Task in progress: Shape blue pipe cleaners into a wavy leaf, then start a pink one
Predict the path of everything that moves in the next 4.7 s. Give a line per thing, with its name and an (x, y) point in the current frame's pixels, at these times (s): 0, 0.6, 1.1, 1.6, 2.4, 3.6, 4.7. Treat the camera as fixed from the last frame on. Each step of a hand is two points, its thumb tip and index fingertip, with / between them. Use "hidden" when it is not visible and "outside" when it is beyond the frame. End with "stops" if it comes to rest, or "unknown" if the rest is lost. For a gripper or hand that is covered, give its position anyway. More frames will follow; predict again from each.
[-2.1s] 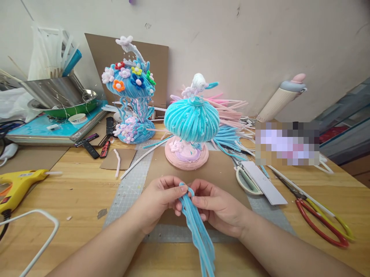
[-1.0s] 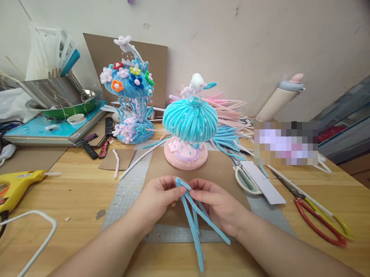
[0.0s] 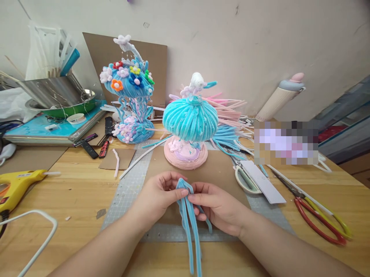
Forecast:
bundle of light blue pipe cleaners: (190, 215) (194, 218) (191, 212) (191, 215) (193, 219) (185, 214) (188, 204)
left hand: (192, 191)/(187, 182) (191, 189)/(192, 193) (191, 187)/(188, 189) (191, 190)/(192, 196) (187, 183)/(184, 189) (185, 181)/(180, 187) (189, 182)/(191, 187)
right hand: (188, 198)/(187, 198) (189, 197)/(186, 198) (191, 190)/(190, 195) (191, 191)/(190, 202) (190, 194)/(188, 193) (186, 196)/(186, 195) (192, 183)/(189, 193)

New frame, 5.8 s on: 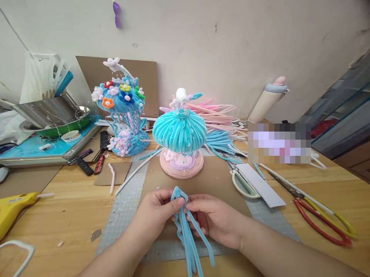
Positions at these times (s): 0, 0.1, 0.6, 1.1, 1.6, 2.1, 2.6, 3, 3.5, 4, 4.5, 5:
bundle of light blue pipe cleaners: (186, 223) (186, 224) (187, 222) (184, 222) (185, 224) (181, 220) (180, 218) (179, 216) (184, 218) (186, 217) (183, 220) (182, 220)
left hand: (188, 197)/(189, 208) (189, 198)/(189, 209) (187, 198)/(186, 202) (187, 199)/(186, 204) (189, 201)/(188, 206) (186, 196)/(185, 205) (184, 194)/(182, 203) (182, 192)/(180, 202) (184, 193)/(184, 203) (185, 197)/(185, 205) stops
right hand: (186, 206)/(180, 213) (187, 206)/(180, 213) (185, 201)/(182, 210) (185, 205)/(182, 210) (186, 209)/(185, 212) (185, 206)/(185, 209) (185, 207)/(186, 209) (186, 204)/(186, 208) (186, 200)/(186, 205) (185, 198)/(186, 207) (185, 202)/(186, 209) (188, 202)/(190, 206)

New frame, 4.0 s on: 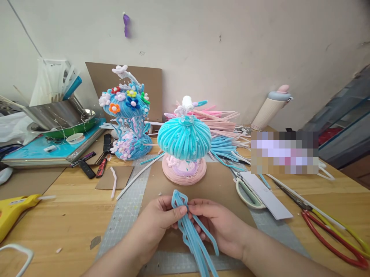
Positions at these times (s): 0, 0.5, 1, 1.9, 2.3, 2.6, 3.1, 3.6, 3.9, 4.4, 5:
left hand: (188, 205)/(188, 213) (190, 207)/(187, 215) (190, 207)/(188, 216) (189, 203)/(184, 211) stops

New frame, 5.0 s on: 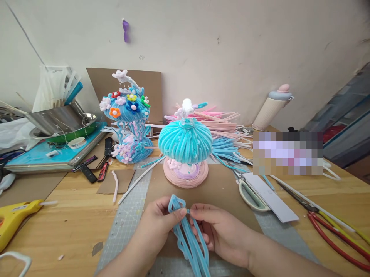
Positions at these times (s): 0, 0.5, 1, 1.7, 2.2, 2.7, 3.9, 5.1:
bundle of light blue pipe cleaners: (187, 233) (188, 234) (188, 223) (186, 220) (185, 228) stops
left hand: (190, 208)/(185, 214) (192, 209)/(186, 216) (188, 205)/(188, 206) (190, 204)/(189, 203) (188, 204)/(183, 214) (189, 203)/(188, 220) (188, 205)/(183, 219) (187, 206)/(183, 219)
right hand: (190, 211)/(194, 221) (191, 212)/(193, 224) (191, 210)/(192, 216) (192, 209)/(194, 215) (194, 208)/(200, 222) (192, 213)/(192, 226) (192, 215)/(187, 227) (191, 215)/(191, 220)

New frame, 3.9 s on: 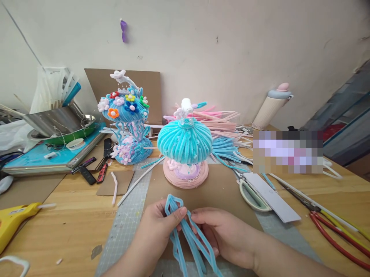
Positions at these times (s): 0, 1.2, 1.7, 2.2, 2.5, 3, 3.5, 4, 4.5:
left hand: (188, 207)/(183, 221) (187, 208)/(183, 221) (191, 209)/(186, 218) (188, 208)/(185, 217) (185, 205)/(181, 218) (191, 209)/(192, 211) (193, 213)/(193, 218) (186, 205)/(184, 216) (185, 204)/(183, 217)
right hand: (192, 217)/(188, 230) (192, 217)/(192, 222) (192, 214)/(190, 220) (190, 218)/(189, 220) (189, 221)/(187, 224) (192, 210)/(189, 218) (191, 211)/(186, 221) (191, 215)/(190, 222) (191, 219)/(190, 221)

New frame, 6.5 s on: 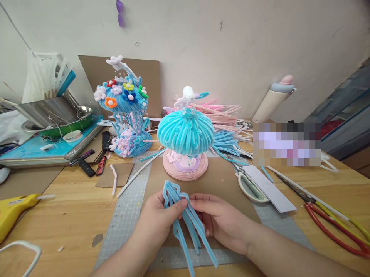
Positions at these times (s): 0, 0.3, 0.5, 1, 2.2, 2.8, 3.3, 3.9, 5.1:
right hand: (190, 202)/(186, 208) (190, 202)/(184, 210) (190, 203)/(185, 214) (191, 204)/(185, 216) (193, 209)/(195, 217) (192, 211)/(191, 220) (192, 205)/(190, 211) (191, 205)/(189, 214) (191, 204)/(191, 209)

